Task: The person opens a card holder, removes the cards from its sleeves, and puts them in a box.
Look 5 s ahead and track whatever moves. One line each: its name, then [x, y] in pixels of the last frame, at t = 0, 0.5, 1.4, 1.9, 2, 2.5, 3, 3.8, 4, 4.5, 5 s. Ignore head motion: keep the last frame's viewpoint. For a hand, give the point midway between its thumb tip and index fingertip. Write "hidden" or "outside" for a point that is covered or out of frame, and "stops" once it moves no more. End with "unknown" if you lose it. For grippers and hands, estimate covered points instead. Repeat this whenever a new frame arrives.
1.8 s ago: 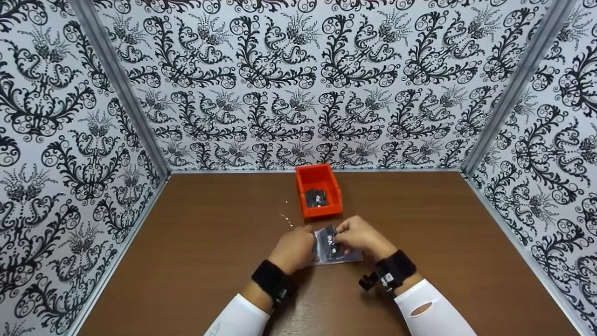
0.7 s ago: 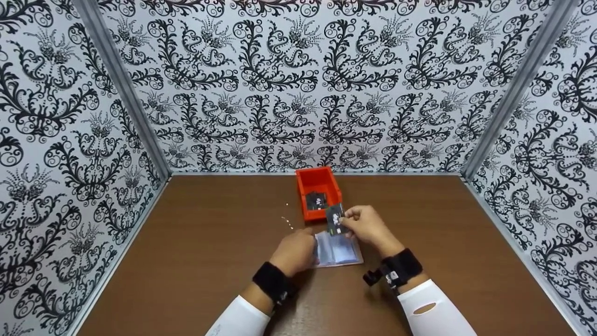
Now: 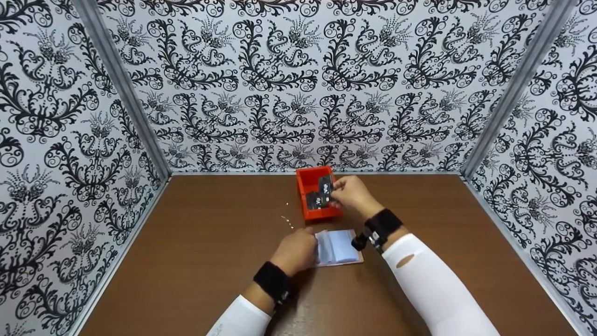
black VIP card: [326, 189] [319, 193] [318, 200] stops
right hand: [333, 197] [327, 199] [329, 206] [338, 227] [338, 232] [339, 245] [341, 248] [343, 246] [342, 246] [336, 243] [331, 252]

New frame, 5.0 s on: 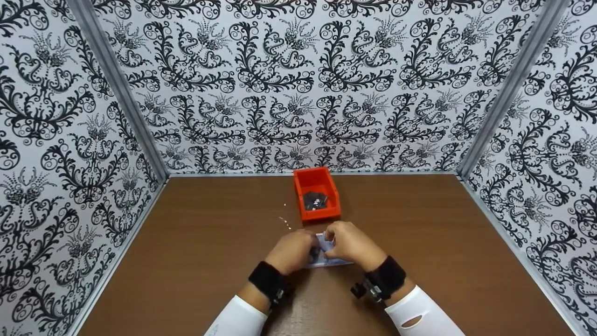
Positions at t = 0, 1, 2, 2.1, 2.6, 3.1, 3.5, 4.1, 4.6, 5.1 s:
right hand: [329, 253] [351, 240] [334, 243] [331, 244] [331, 247] [332, 243] [330, 243] [331, 245] stops

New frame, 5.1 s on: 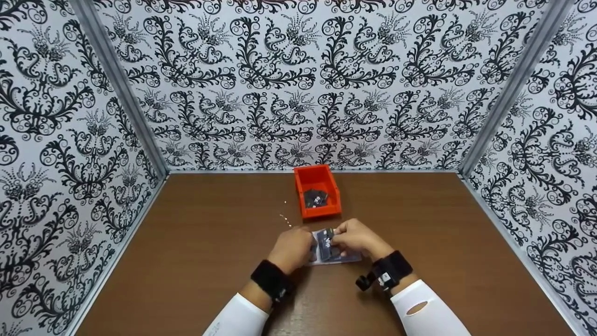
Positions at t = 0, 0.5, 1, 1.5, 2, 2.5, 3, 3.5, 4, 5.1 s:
black VIP card: [327, 244] [338, 239] [340, 230] [334, 218] [328, 199] [319, 191] [316, 195] stops
right hand: [334, 246] [343, 240] [346, 231] [344, 226] [335, 206] [328, 196] [324, 202] [331, 211] [337, 232] [338, 241]

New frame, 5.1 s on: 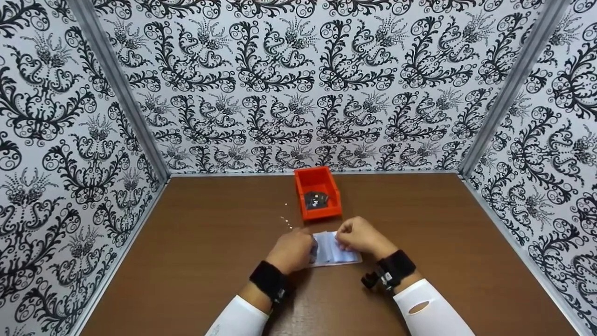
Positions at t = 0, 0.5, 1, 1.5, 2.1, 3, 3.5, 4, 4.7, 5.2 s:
right hand: [339, 243] [339, 243] [338, 244] [331, 253] [343, 253] [345, 237] [346, 240] [339, 245] [334, 247] [333, 244]

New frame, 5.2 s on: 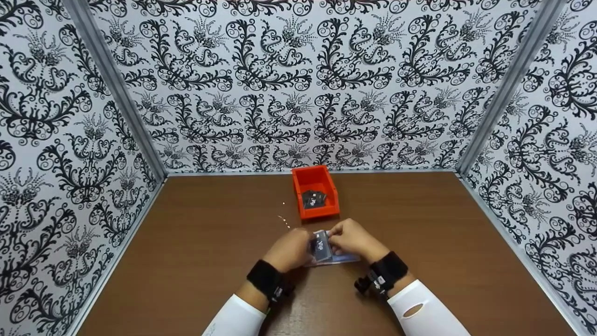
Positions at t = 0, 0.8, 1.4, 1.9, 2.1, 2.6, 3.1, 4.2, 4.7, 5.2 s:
black VIP card: [321, 245] [322, 245] [324, 245] [328, 243] [331, 241] [335, 235] [334, 226] [321, 183] [314, 192] [312, 198]
right hand: [331, 243] [329, 244] [330, 244] [334, 244] [337, 243] [342, 238] [340, 228] [329, 191] [323, 200] [323, 200]

